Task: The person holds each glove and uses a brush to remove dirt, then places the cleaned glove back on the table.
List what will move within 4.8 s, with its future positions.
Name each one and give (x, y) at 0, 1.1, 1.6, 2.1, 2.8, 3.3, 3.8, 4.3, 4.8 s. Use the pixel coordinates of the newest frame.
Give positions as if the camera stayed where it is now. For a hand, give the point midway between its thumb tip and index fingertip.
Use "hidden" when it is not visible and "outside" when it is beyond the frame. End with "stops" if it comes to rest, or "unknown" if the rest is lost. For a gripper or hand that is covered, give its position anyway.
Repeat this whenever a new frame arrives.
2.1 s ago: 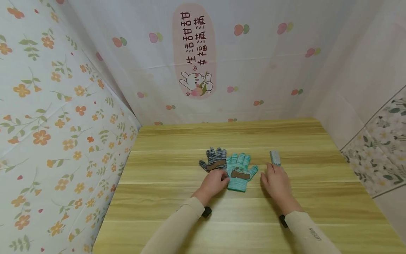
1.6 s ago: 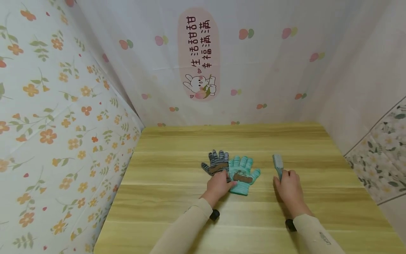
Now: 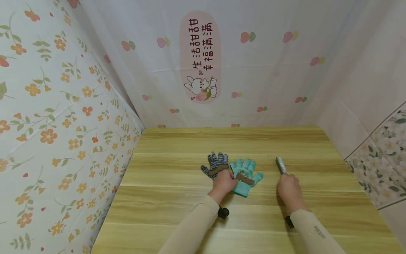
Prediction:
teal knit glove: (245, 177) (242, 178) (242, 173) (238, 171) (241, 168) (240, 172) (238, 174) stops
blue-grey cleaning brush: (282, 170) (271, 170) (258, 164) (244, 161) (235, 162) (237, 164) stops
left hand: (237, 182) (239, 173) (236, 165) (239, 164) (237, 162) (237, 164) stops
right hand: (287, 184) (280, 181) (264, 174) (250, 168) (239, 167) (241, 170) (243, 171) (244, 176) (244, 175)

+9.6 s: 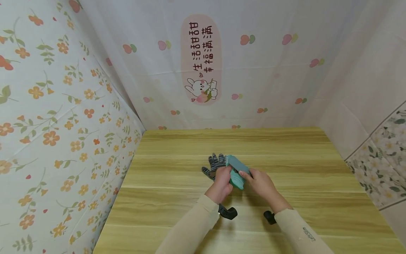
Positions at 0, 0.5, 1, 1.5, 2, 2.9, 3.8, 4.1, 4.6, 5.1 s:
teal knit glove: (235, 177) (234, 175) (234, 174) (233, 173) (232, 172) (233, 174) (230, 172) (230, 170) (229, 171) (233, 173)
left hand: (235, 166) (234, 165) (234, 165) (232, 164) (231, 164) (231, 162) (228, 163) (228, 162) (230, 161) (233, 161)
right hand: (246, 176) (246, 176) (247, 176) (247, 176) (246, 170) (242, 175) (245, 175) (246, 175) (243, 168) (240, 172)

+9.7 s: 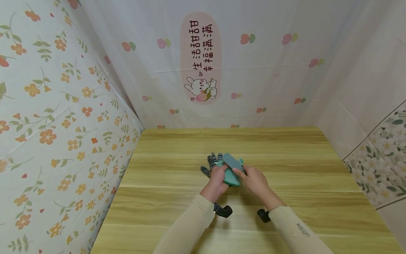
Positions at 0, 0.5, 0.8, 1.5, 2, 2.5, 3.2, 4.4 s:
blue-grey cleaning brush: (235, 164) (239, 166) (242, 167) (243, 162) (239, 163) (241, 166) (244, 166) (237, 161)
left hand: (231, 162) (228, 162) (226, 162) (224, 162) (228, 161) (228, 160) (222, 161) (229, 159)
right hand: (239, 173) (243, 175) (246, 175) (248, 172) (243, 172) (245, 173) (251, 176) (241, 169)

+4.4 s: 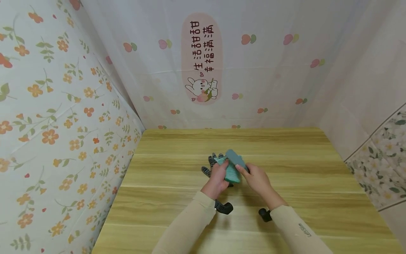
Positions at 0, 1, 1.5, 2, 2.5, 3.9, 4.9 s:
blue-grey cleaning brush: (238, 162) (245, 165) (248, 166) (249, 165) (242, 163) (252, 165) (253, 163)
brown clump of dirt: hidden (239, 167) (240, 168) (241, 167) hidden (245, 166) (256, 160)
right hand: (242, 170) (250, 175) (253, 176) (253, 173) (248, 173) (257, 174) (257, 173)

